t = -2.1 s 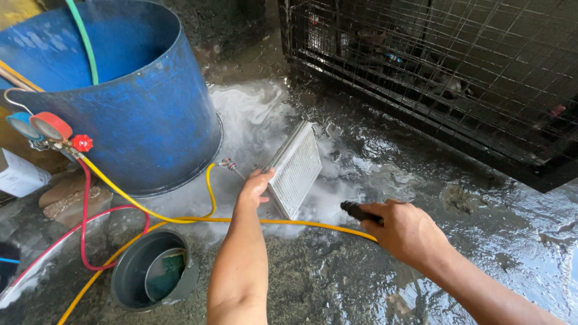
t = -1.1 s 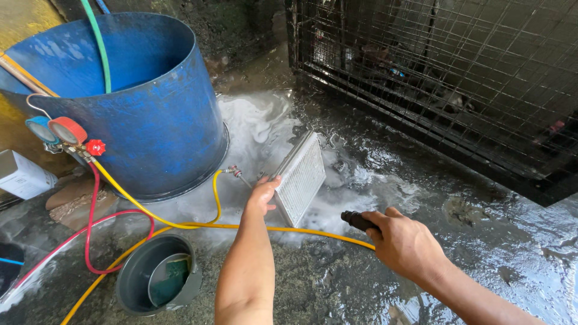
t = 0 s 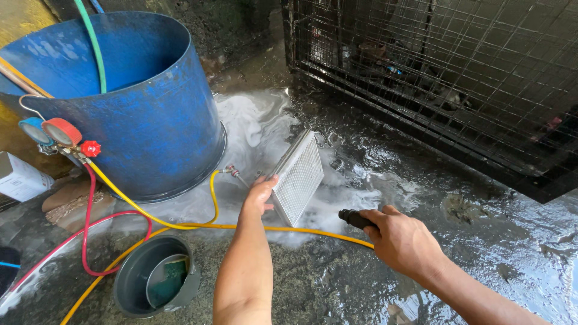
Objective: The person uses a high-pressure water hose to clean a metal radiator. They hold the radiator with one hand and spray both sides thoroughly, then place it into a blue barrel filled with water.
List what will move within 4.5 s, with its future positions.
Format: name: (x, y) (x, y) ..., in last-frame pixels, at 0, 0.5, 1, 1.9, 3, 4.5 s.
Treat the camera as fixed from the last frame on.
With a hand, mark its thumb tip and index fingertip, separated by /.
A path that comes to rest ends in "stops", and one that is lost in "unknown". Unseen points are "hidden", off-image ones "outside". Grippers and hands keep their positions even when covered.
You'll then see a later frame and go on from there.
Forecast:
black spray nozzle with yellow hose: (355, 218) (354, 220) (361, 213) (387, 197) (384, 206) (386, 211)
right hand: (368, 228)/(362, 212) (367, 229)/(363, 213) (374, 222)/(368, 207) (398, 206)/(399, 192) (394, 212)/(395, 200) (395, 217)/(396, 209)

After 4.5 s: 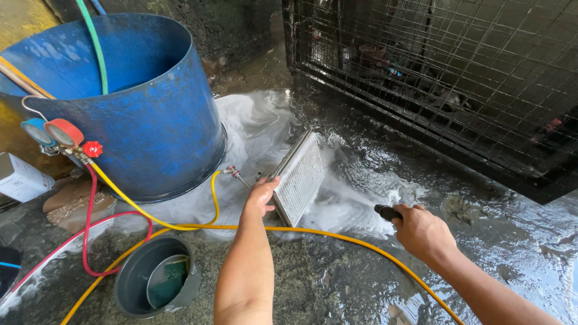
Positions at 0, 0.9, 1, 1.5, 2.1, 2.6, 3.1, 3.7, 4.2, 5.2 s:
black spray nozzle with yellow hose: (387, 213) (377, 221) (377, 222) (373, 225) (368, 230) (365, 231) (372, 223) (380, 215) (384, 207) (384, 199)
right hand: (397, 219)/(397, 212) (386, 227)/(383, 220) (385, 227)/(382, 219) (381, 230)/(378, 221) (380, 237)/(375, 226) (377, 237)/(373, 227) (380, 229)/(377, 219) (389, 222)/(389, 211) (393, 215)/(393, 202) (394, 207)/(396, 194)

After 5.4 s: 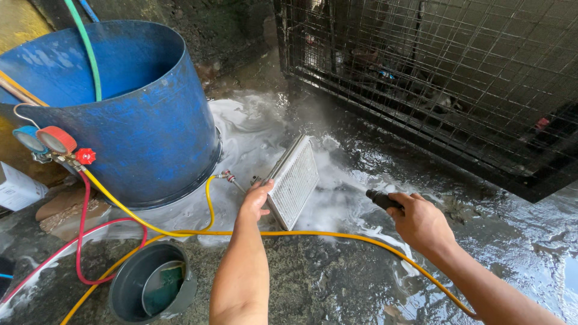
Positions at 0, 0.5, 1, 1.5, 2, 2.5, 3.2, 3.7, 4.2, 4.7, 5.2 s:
silver finned metal radiator: (293, 182) (292, 182) (293, 182) (293, 181) (293, 181) (292, 181) (293, 182) (295, 183) (313, 179) (319, 189) (321, 188)
black spray nozzle with yellow hose: (381, 200) (368, 209) (355, 217) (353, 217) (353, 230) (374, 223) (383, 214) (368, 211) (389, 210) (386, 227) (398, 213)
left hand: (272, 181)/(267, 182) (272, 180)/(268, 181) (272, 180)/(268, 182) (271, 180)/(266, 181) (272, 179)/(264, 180) (272, 179)/(262, 181) (272, 181)/(269, 182) (273, 182)/(264, 182) (310, 198)/(297, 188) (329, 211)/(313, 194) (342, 223)/(335, 196)
right hand: (391, 208)/(393, 195) (378, 219)/(377, 204) (369, 227)/(364, 211) (368, 227)/(363, 212) (364, 237)/(359, 222) (383, 230)/(380, 218) (391, 222)/(391, 212) (382, 222)/(380, 208) (401, 220)/(395, 209) (404, 236)/(402, 239) (407, 221)/(406, 215)

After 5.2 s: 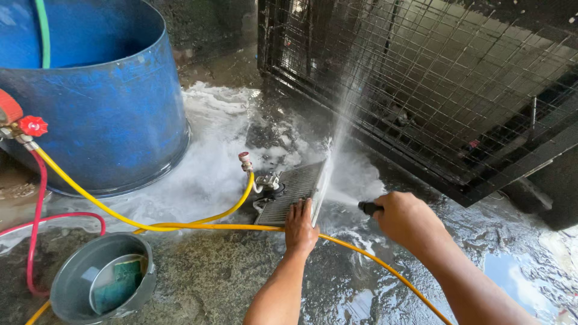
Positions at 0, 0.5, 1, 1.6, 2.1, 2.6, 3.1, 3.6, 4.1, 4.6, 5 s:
silver finned metal radiator: (294, 192) (295, 195) (294, 197) (294, 197) (298, 198) (299, 197) (297, 200) (296, 200) (270, 182) (264, 205) (264, 211)
black spray nozzle with yellow hose: (370, 209) (344, 213) (316, 211) (307, 214) (302, 221) (317, 215) (328, 214) (340, 216) (350, 214) (340, 215) (337, 216)
left hand: (314, 225)/(307, 199) (320, 227)/(309, 207) (319, 227)/(306, 205) (317, 226)/(308, 206) (322, 223)/(311, 208) (316, 217)/(308, 210) (256, 193)/(268, 190) (260, 197)/(268, 189) (264, 182)/(268, 180) (248, 197)/(253, 197) (231, 211)/(243, 205)
right hand: (378, 214)/(377, 210) (352, 218)/(347, 211) (328, 221)/(323, 209) (323, 225)/(311, 212) (312, 232)/(310, 222) (328, 220)/(323, 219) (335, 222)/(333, 208) (349, 224)/(347, 215) (359, 225)/(358, 210) (350, 225)/(345, 211) (345, 226)/(344, 216)

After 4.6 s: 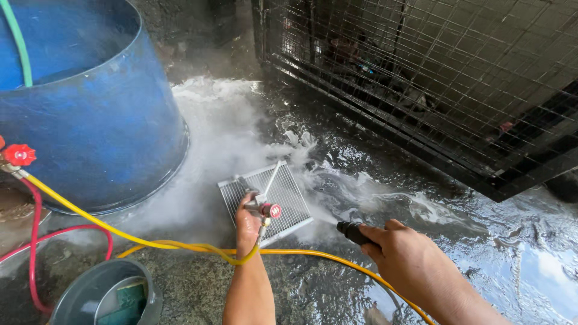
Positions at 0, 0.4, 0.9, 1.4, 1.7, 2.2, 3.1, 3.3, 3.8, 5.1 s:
silver finned metal radiator: (266, 204) (266, 212) (276, 214) (276, 214) (276, 214) (273, 198) (277, 196) (276, 197) stops
black spray nozzle with yellow hose: (353, 232) (349, 231) (348, 249) (352, 248) (354, 259) (391, 240) (358, 223) (358, 227) (354, 235) (317, 259)
left hand: (249, 193)/(255, 193) (231, 209)/(244, 201) (253, 216)/(275, 205) (256, 164)/(255, 168) (250, 193)/(254, 199) (269, 198)/(267, 193) (258, 225)/(253, 206) stops
right hand: (366, 247)/(360, 225) (360, 247)/(358, 229) (362, 263)/(354, 246) (367, 264)/(356, 241) (376, 287)/(366, 256) (407, 258)/(401, 235) (368, 237)/(370, 230) (366, 241)/(369, 235) (364, 245)/(367, 247) (338, 273)/(326, 262)

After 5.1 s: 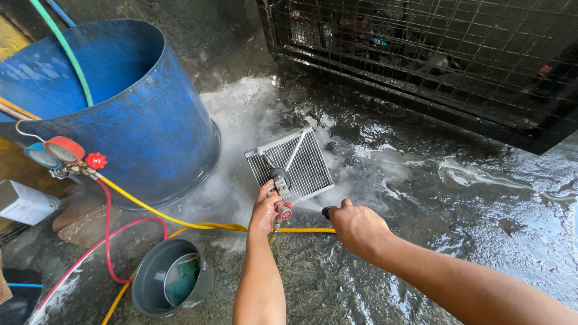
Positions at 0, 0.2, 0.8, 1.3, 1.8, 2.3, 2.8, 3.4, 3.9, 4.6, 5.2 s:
silver finned metal radiator: (290, 168) (290, 168) (289, 169) (291, 167) (279, 170) (285, 171) (273, 165) (263, 135) outside outside outside
black spray nozzle with yellow hose: (328, 213) (327, 214) (357, 174) (356, 170) (288, 172) (342, 190) (339, 178) (372, 171) (469, 156) hidden hidden
left hand: (278, 197)/(273, 181) (278, 197)/(273, 180) (279, 195)/(273, 179) (279, 193)/(274, 178) (275, 192)/(269, 178) (277, 176)/(280, 175) (273, 158)/(274, 166) (275, 146)/(270, 151) (169, 36)/(159, 45) outside outside
right hand: (346, 222)/(337, 216) (345, 222)/(334, 214) (367, 183)/(371, 176) (363, 177)/(367, 176) (303, 179)/(304, 182) (348, 195)/(356, 193) (344, 181)/(348, 182) (380, 178)/(381, 170) (411, 126)/(411, 112) (229, 50)/(228, 41) outside

